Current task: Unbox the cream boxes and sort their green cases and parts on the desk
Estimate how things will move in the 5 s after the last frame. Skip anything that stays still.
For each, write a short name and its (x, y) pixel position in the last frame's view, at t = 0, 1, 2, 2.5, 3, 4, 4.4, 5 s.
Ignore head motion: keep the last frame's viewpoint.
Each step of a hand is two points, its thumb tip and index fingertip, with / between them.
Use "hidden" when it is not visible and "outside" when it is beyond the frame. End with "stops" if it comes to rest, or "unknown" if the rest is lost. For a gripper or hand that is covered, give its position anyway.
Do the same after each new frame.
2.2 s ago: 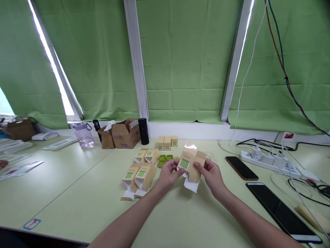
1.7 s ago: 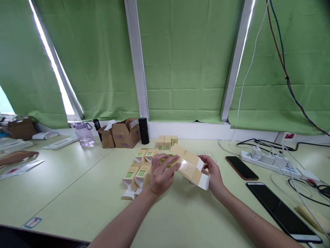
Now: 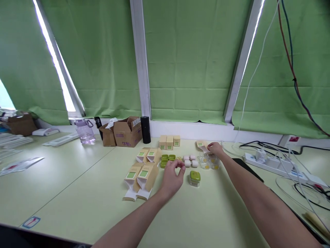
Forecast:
green case: (195, 176) (194, 176) (187, 168) (175, 160) (176, 160) (178, 161) (178, 162) (179, 164)
clear plastic cover: (195, 183) (193, 182) (193, 173) (195, 171) (199, 165) hidden hidden hidden
left hand: (183, 168)/(184, 167) (189, 173)/(191, 169) (185, 163)/(183, 165) (174, 155)/(172, 159) (175, 156)/(173, 159) (177, 157)/(175, 161) (178, 159)/(176, 161) (179, 162)/(177, 164)
right hand: (207, 144)/(208, 143) (193, 186)/(192, 175) (187, 177)/(190, 168) (192, 179)/(196, 166) (204, 167)/(202, 164) (216, 172)/(220, 172) (215, 171)/(220, 172) (212, 163)/(213, 161)

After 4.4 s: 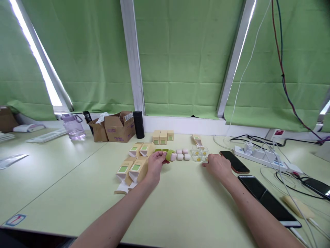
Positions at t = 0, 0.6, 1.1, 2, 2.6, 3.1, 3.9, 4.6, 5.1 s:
green case: (169, 156) (169, 158) (176, 165) (187, 157) (180, 161) stops
white rounded insert: (173, 157) (174, 159) (180, 166) (180, 156) (186, 161) stops
left hand: (169, 152)/(167, 155) (170, 155)/(169, 158) (177, 160)/(174, 165) (172, 153)/(171, 161) (179, 161)/(180, 156) (181, 165)/(183, 158) (179, 165)/(183, 158) (179, 161)/(183, 159) (183, 169)/(183, 157)
right hand: (206, 164)/(210, 164) (202, 156)/(203, 154) (186, 169)/(176, 164) (193, 157)/(188, 160) (187, 166)/(184, 158) (186, 167)/(180, 157) stops

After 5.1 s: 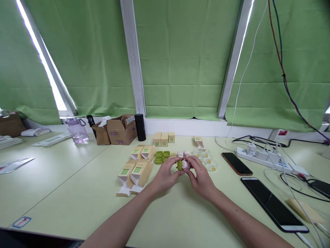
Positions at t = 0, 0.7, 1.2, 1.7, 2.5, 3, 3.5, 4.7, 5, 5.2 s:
green case: (180, 165) (174, 156) (173, 156) (173, 156) (174, 156) (175, 157) (180, 160) (186, 165) stops
white rounded insert: (185, 165) (196, 155) (196, 156) (195, 158) (189, 163) (189, 163) (189, 164) hidden hidden hidden
left hand: (185, 171)/(184, 159) (176, 159)/(173, 150) (175, 157)/(172, 149) (174, 158)/(172, 149) (176, 159)/(172, 150) (178, 161)/(174, 152) (183, 166)/(178, 158) (183, 166)/(181, 158) (183, 167)/(183, 161) (183, 168)/(184, 162)
right hand: (187, 168)/(182, 159) (200, 153)/(196, 153) (198, 156)/(196, 150) (193, 161)/(196, 150) (197, 168)/(188, 165) (197, 165)/(189, 158) (186, 170)/(183, 156) (187, 171)/(188, 160) stops

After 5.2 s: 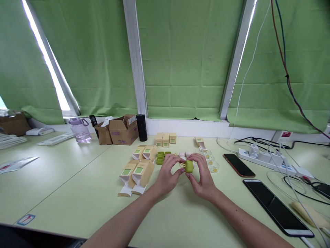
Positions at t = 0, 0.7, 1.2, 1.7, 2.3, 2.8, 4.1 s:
left hand: (184, 168)/(185, 163) (182, 166)/(183, 167) (181, 166)/(183, 167) (182, 167)/(183, 157) (185, 170)/(185, 158) (186, 173)/(187, 163) (184, 171)/(186, 162)
right hand: (188, 173)/(188, 161) (188, 173)/(187, 162) (187, 173)/(185, 162) (189, 167)/(185, 156) (190, 170)/(186, 161) (191, 168)/(185, 166) (191, 168)/(188, 171)

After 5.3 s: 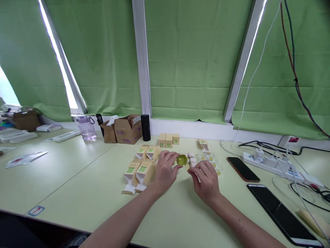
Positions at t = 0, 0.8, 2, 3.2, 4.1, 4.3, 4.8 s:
green case: (181, 160) (167, 150) (170, 152) (172, 163) (172, 167) (173, 167) (173, 164)
left hand: (181, 164)/(181, 155) (170, 153)/(167, 147) (169, 150)/(172, 155) (170, 163)/(171, 168) (165, 174)/(166, 177) (165, 171)/(168, 173) (170, 161)/(173, 162)
right hand: (193, 170)/(190, 173) (183, 162)/(180, 164) (184, 168)/(182, 170) (180, 187)/(178, 188) stops

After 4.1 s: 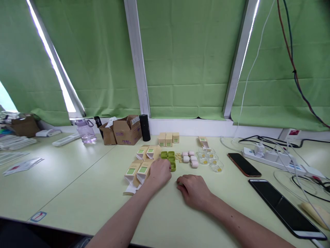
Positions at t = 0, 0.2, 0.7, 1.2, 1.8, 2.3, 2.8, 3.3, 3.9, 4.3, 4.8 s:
closed cream box: (176, 138) (176, 138) (176, 138) (176, 138) (176, 138) (175, 139) (177, 141) (187, 166) (187, 176) stops
left hand: (166, 173)/(167, 177) (166, 171)/(169, 172) (170, 161)/(173, 161) (175, 165)/(178, 164) (178, 165)/(180, 165) (176, 164)/(179, 164) (176, 164)/(178, 163) (173, 159)/(175, 157) (177, 166)/(184, 162) (178, 173)/(182, 171) (178, 174)/(179, 177)
right hand: (182, 186)/(180, 187) (182, 186)/(180, 187) (182, 186)/(179, 186) (182, 186)/(181, 188) (183, 144)/(181, 140) (176, 140)/(176, 130) (179, 140)/(178, 136) (188, 168)/(189, 156) (192, 183)/(189, 166) (195, 182)/(191, 166) (198, 175)/(195, 166)

